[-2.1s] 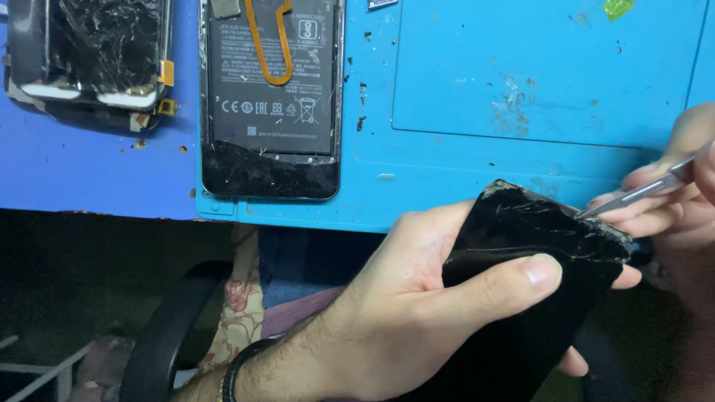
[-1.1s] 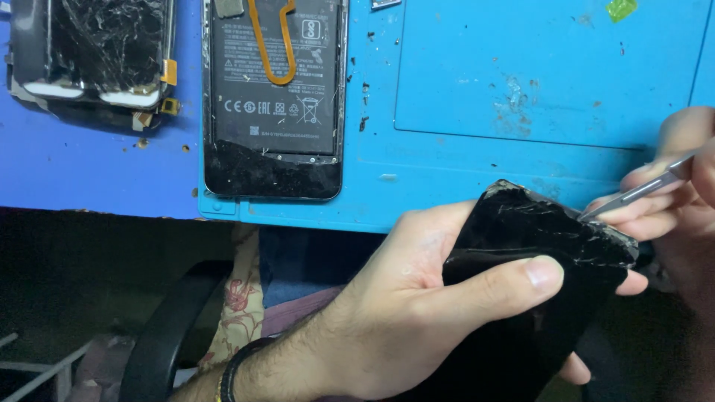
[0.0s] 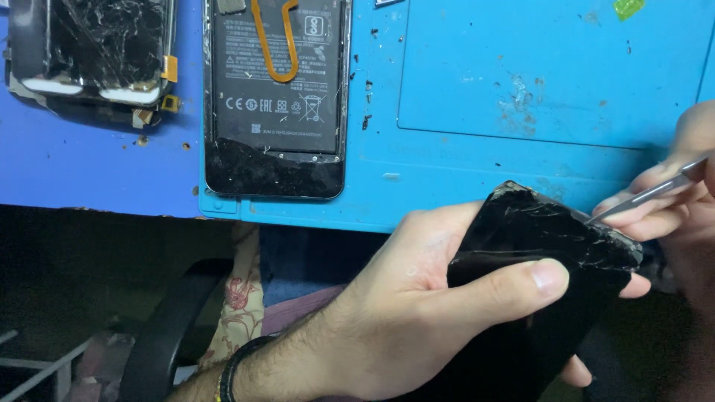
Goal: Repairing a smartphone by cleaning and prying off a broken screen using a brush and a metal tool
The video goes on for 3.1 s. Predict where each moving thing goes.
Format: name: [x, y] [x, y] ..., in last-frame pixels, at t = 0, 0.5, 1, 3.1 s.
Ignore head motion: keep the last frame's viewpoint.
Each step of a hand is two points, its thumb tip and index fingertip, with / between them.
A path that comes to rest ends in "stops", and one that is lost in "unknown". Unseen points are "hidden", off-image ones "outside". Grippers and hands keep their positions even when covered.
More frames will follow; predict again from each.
flat metal scalpel tool: [659, 190] [663, 192] [673, 186] [703, 149]
left hand: [561, 272]/[598, 257] [561, 275]/[600, 267] [564, 269]/[609, 249] [581, 264]/[611, 241]
right hand: [695, 172]/[614, 212] [646, 176]/[620, 191] [646, 190]/[636, 171] [665, 160]/[638, 127]

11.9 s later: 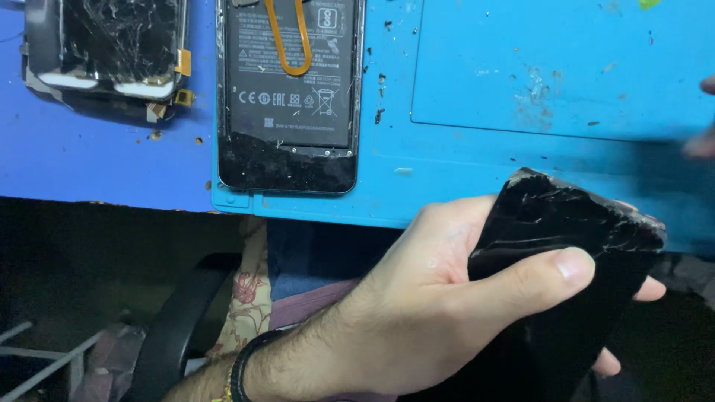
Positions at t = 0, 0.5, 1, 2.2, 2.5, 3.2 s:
cracked black phone screen: [547, 307] [551, 301] [539, 289] [565, 288] [574, 315] [540, 343]
flat metal scalpel tool: hidden hidden [628, 132] outside outside outside
left hand: [589, 255]/[628, 248] [577, 248]/[624, 206] [563, 234]/[607, 224] [615, 222]/[621, 201] [640, 258]/[658, 200] [586, 257]/[632, 219]

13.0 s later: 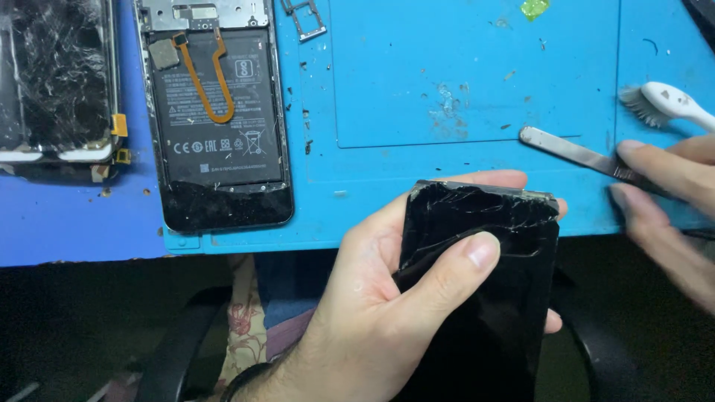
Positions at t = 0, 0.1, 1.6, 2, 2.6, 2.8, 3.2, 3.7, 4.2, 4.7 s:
cracked black phone screen: [475, 313] [477, 312] [465, 265] [473, 255] stops
flat metal scalpel tool: [594, 161] [597, 161] hidden hidden [584, 201] [579, 198] [569, 207] [584, 205] [581, 207] [587, 208]
left hand: [492, 240]/[523, 184] [492, 239]/[523, 182] [474, 194]/[498, 148] [482, 188]/[502, 150] [473, 190]/[500, 151] [473, 185]/[499, 149] [476, 195]/[497, 154] [479, 193]/[503, 151] [481, 194]/[500, 149] [485, 195]/[501, 148]

